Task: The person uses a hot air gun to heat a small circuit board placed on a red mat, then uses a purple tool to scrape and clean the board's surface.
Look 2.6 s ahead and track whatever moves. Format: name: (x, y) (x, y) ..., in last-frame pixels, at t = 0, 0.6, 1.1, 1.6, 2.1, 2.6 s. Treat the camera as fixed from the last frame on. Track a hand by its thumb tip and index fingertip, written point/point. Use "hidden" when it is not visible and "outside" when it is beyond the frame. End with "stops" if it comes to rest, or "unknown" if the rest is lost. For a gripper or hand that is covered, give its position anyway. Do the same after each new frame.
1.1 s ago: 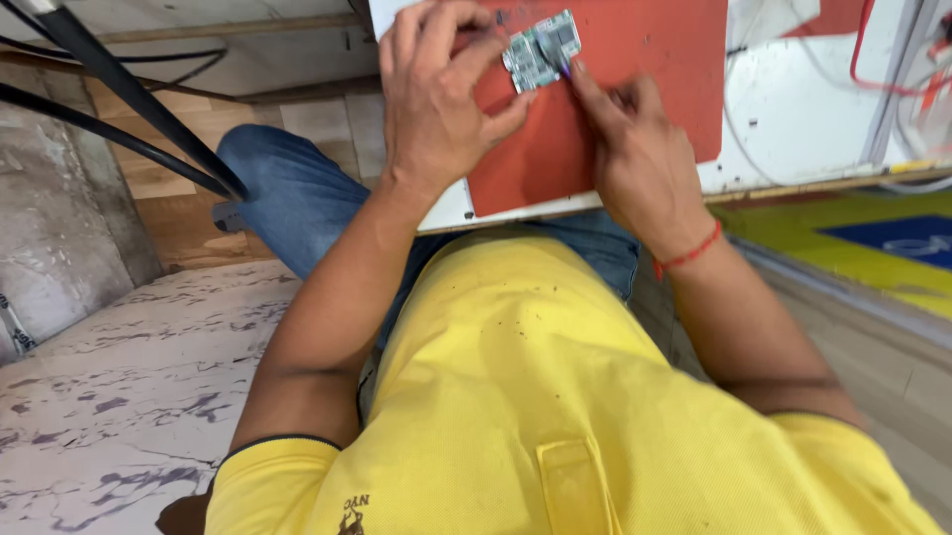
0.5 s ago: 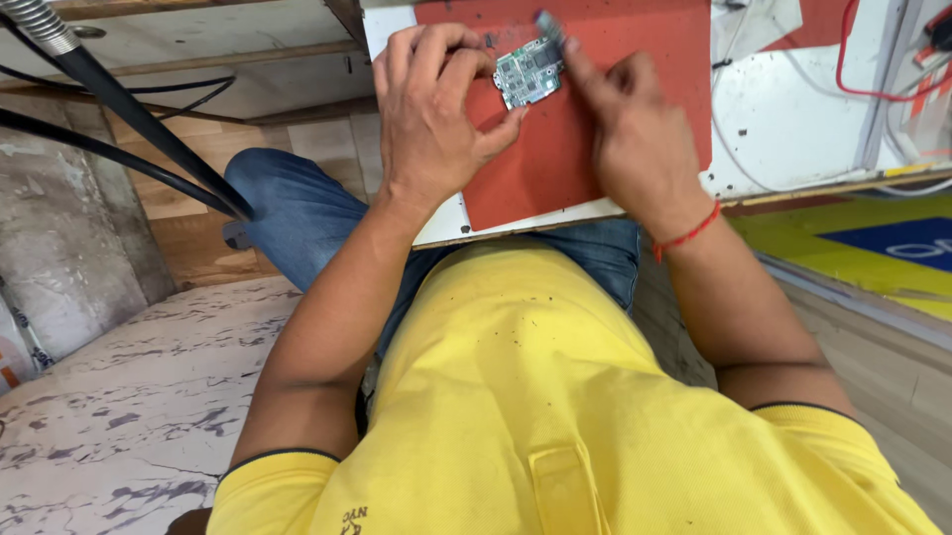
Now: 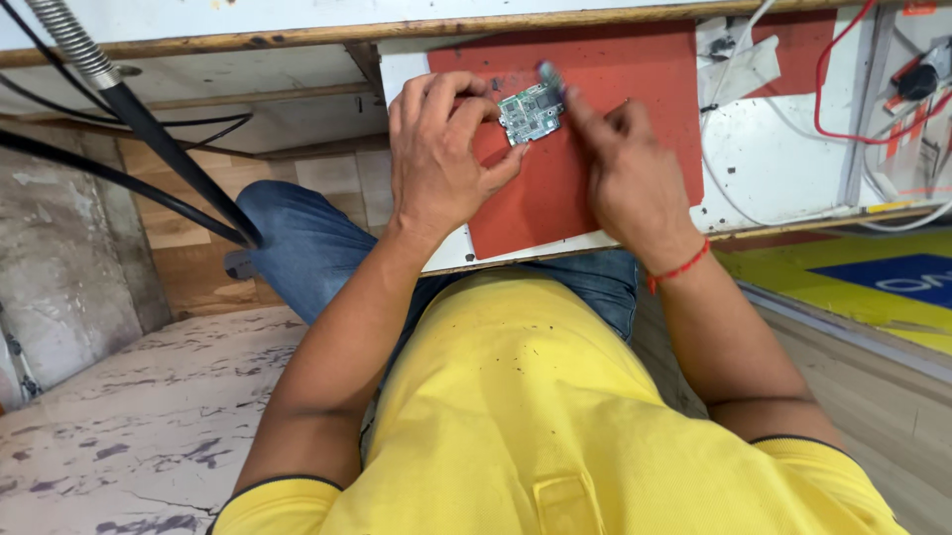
small purple-handled brush: (559, 89) (536, 131) (539, 149) (550, 139) (562, 121) (567, 128)
right hand: (599, 167)/(564, 116) (592, 173)/(555, 121) (594, 178)/(551, 124) (597, 180)/(558, 133) (600, 169)/(566, 126) (613, 178)/(580, 134)

